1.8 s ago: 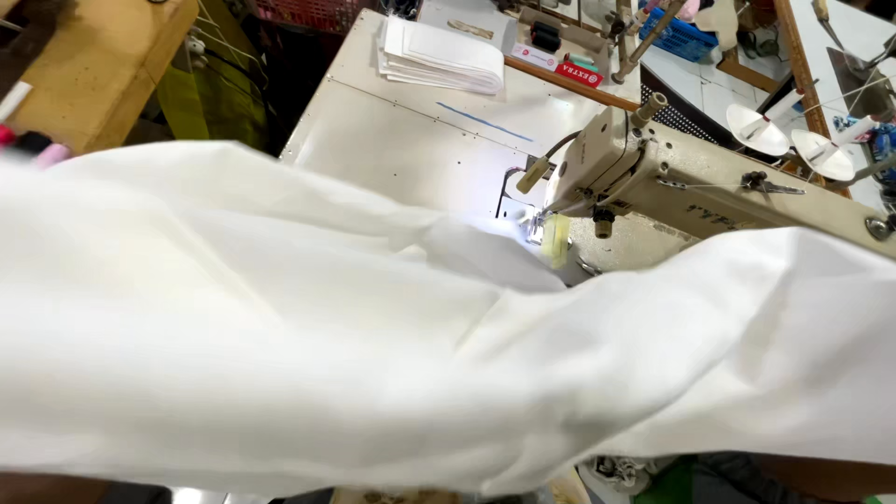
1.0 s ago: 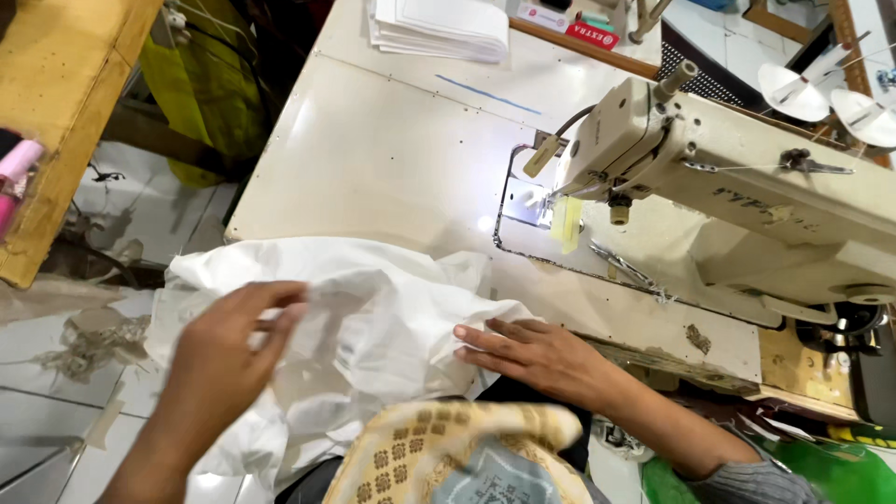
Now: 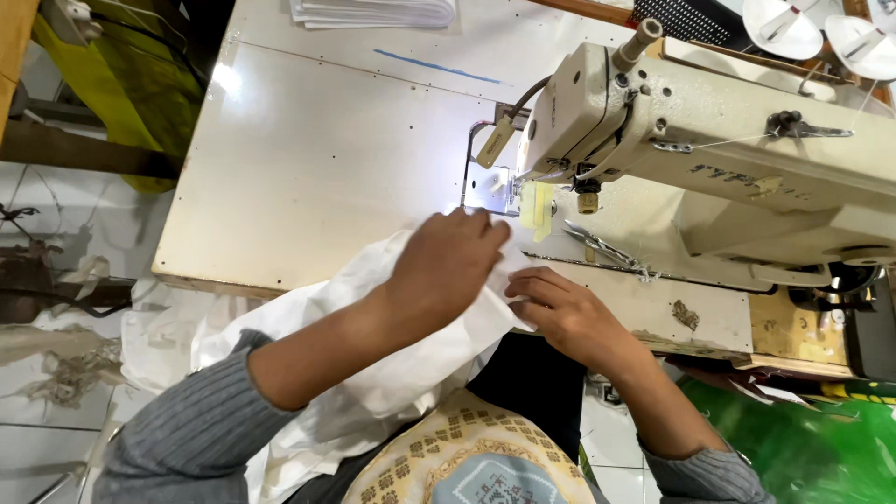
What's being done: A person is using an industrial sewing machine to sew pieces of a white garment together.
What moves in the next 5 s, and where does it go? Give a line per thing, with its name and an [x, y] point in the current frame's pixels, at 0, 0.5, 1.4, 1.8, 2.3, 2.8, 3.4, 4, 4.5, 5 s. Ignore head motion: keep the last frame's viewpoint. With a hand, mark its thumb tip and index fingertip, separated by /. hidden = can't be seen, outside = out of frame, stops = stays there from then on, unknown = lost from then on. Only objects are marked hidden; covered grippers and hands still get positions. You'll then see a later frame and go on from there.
white garment: [371, 357] [393, 368] [393, 347] [424, 343] [416, 363] [409, 355] [409, 352] [407, 357] [408, 349] [414, 348]
left hand: [488, 256]/[489, 249] [439, 308]/[401, 301] [489, 265]/[497, 241] [533, 268]/[534, 277] [468, 293]/[471, 287] [459, 260]/[461, 251] [480, 260]/[479, 242] [480, 295]/[484, 245] [477, 276]/[474, 218] [474, 281]/[476, 222]
right hand: [518, 311]/[518, 318] [528, 314]/[531, 328] [495, 281]/[503, 277] [566, 302]/[554, 269] [501, 292]/[503, 294] [488, 284]/[499, 279] [512, 272]/[509, 265] [518, 277]/[509, 265] [518, 270]/[509, 249] [517, 268]/[508, 247]

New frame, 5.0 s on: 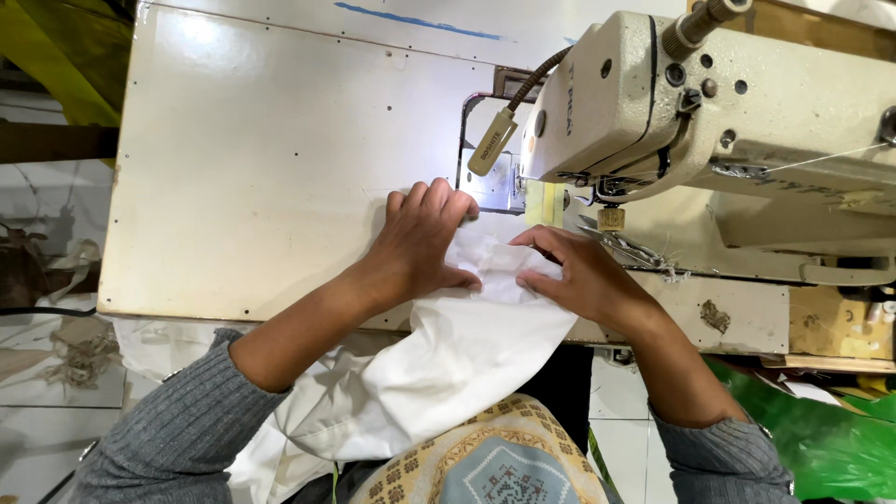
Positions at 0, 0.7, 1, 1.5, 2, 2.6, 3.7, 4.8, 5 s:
white garment: [406, 371] [397, 379] [398, 381] [385, 388] [383, 400] [383, 396] [388, 397] [383, 400] [380, 398]
left hand: [472, 285]/[473, 217] [459, 282]/[465, 283] [456, 291]/[469, 289] [447, 283]/[473, 287] [444, 303]/[468, 304] [435, 305]/[463, 313] [446, 332]/[465, 326] [446, 318]/[475, 323] [437, 332]/[435, 323]
right hand: [522, 276]/[511, 247] [523, 303]/[492, 288] [525, 297]/[491, 285] [471, 345]/[479, 317] [492, 346]/[481, 314] [488, 338]/[475, 311] [528, 325]/[552, 279] [510, 317]/[483, 292] [502, 316]/[484, 293]

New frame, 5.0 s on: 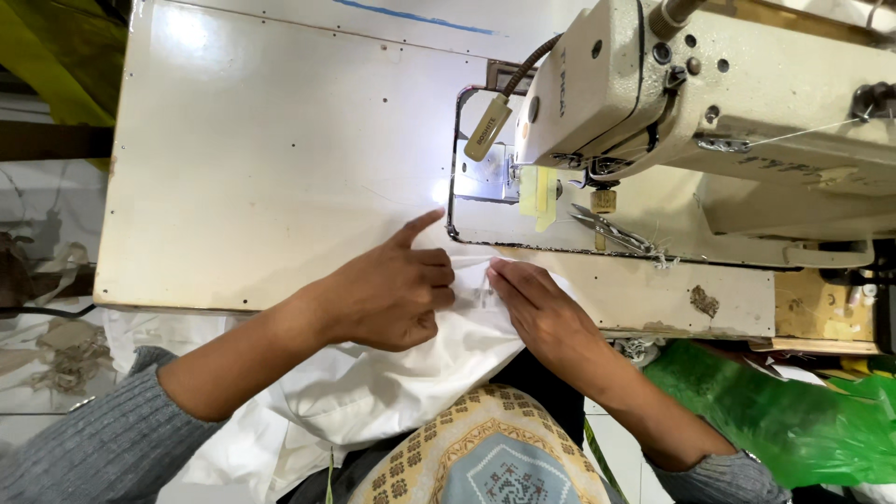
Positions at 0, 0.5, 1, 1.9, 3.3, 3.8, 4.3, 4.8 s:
white garment: [381, 381] [389, 378] [384, 374] [397, 358] [404, 357] [398, 365] [407, 349] [406, 354]
metal thread snips: [613, 230] [613, 230] [613, 230] [609, 232] [640, 213] [649, 212] stops
left hand: [436, 314]/[434, 308] [451, 270]/[478, 252] [460, 274]/[482, 260] [487, 251]/[487, 255] [493, 259]/[496, 261] [500, 272]/[504, 264] [500, 249]/[508, 247] [492, 251]/[508, 248]
right hand: [500, 299]/[482, 277] [503, 296]/[489, 273] [487, 287]/[487, 269] [613, 250]/[604, 231] [613, 226]/[623, 201] [519, 273]/[518, 269] [532, 248]/[527, 257] [525, 251]/[520, 237]

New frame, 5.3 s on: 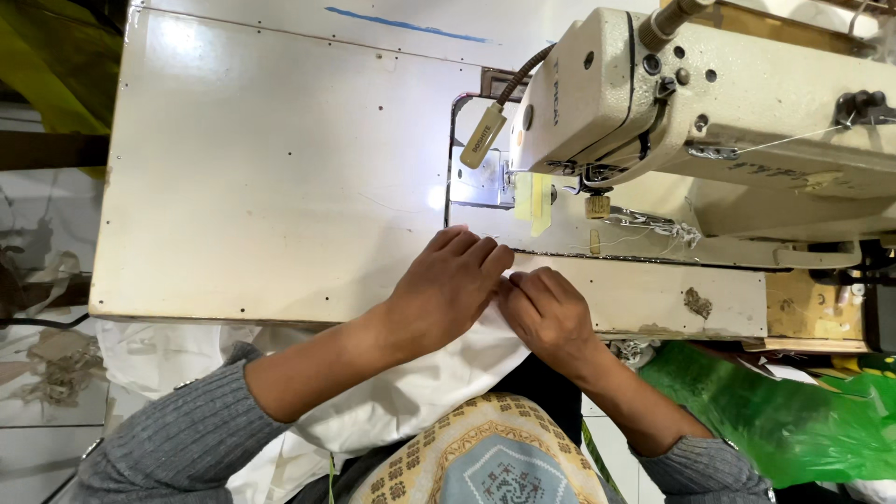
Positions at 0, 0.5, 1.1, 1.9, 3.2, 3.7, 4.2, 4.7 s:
white garment: [392, 385] [392, 395] [390, 383] [390, 383] [364, 300] [365, 264] [372, 265] [378, 262]
left hand: [481, 291]/[504, 263] [476, 296]/[489, 270] [482, 298]/[486, 303] [476, 299]/[479, 297] [485, 218]/[491, 208] [492, 212]/[503, 189] [491, 211]/[509, 208] [486, 218]/[506, 210]
right hand: [500, 286]/[507, 292] [493, 290]/[498, 293] [496, 298]/[496, 292] [508, 312]/[496, 298] [465, 237]/[501, 208] [478, 239]/[514, 206] [509, 245]/[518, 203] [503, 248]/[528, 207]

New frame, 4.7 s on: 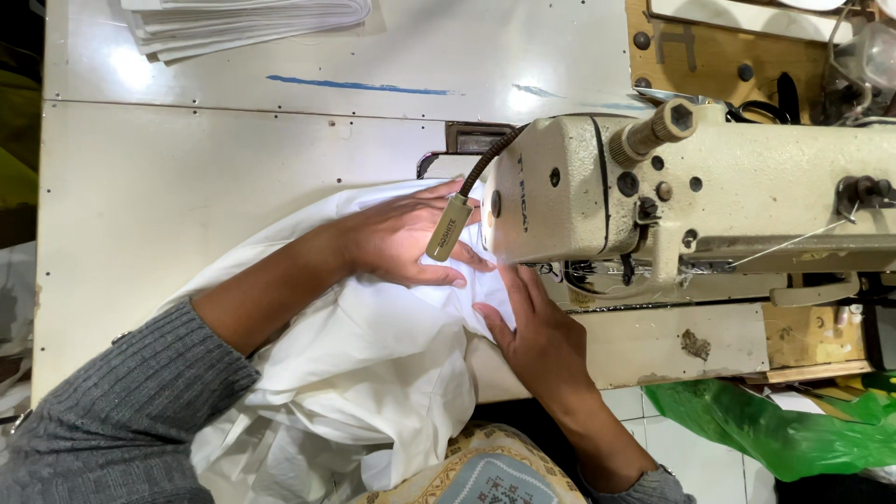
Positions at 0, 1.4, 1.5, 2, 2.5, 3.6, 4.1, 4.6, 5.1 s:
white garment: [350, 343] [349, 338] [343, 339] [348, 349] [345, 342] [349, 342] [319, 384] [310, 411] [289, 393]
left hand: [462, 287]/[483, 271] [459, 283]/[486, 267] [457, 283]/[482, 270] [459, 293]/[487, 276] [458, 291]/[487, 273] [456, 285]/[484, 267] [441, 334]/[454, 296] [431, 311]/[461, 270] [469, 369]/[487, 364]
right hand: [484, 309]/[507, 260] [527, 197]/[515, 182] [525, 224]/[519, 203] [497, 255]/[504, 247] [502, 308]/[489, 274] [513, 297]/[488, 267] [510, 320]/[486, 302] [521, 324]/[505, 281] [515, 355]/[509, 357]

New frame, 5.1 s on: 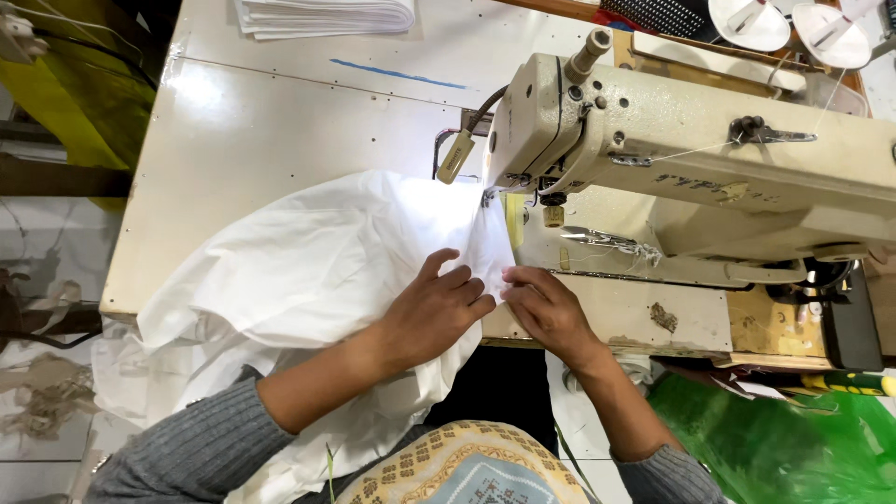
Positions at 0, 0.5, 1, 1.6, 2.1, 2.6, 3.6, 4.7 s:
white garment: [315, 301] [330, 287] [326, 280] [324, 279] [328, 291] stops
left hand: [467, 307]/[482, 303] [489, 299]/[481, 310] [488, 287]/[485, 280] [473, 271]/[479, 267] [479, 307]/[503, 282] [490, 321]/[497, 262] [487, 313]/[490, 304] [481, 311]/[485, 305]
right hand: [507, 297]/[502, 296] [508, 280]/[507, 284] [511, 272]/[502, 265] [502, 270]/[500, 267] [510, 298]/[504, 296] [501, 312]/[497, 309] [505, 311]/[495, 310] [483, 274]/[482, 279]

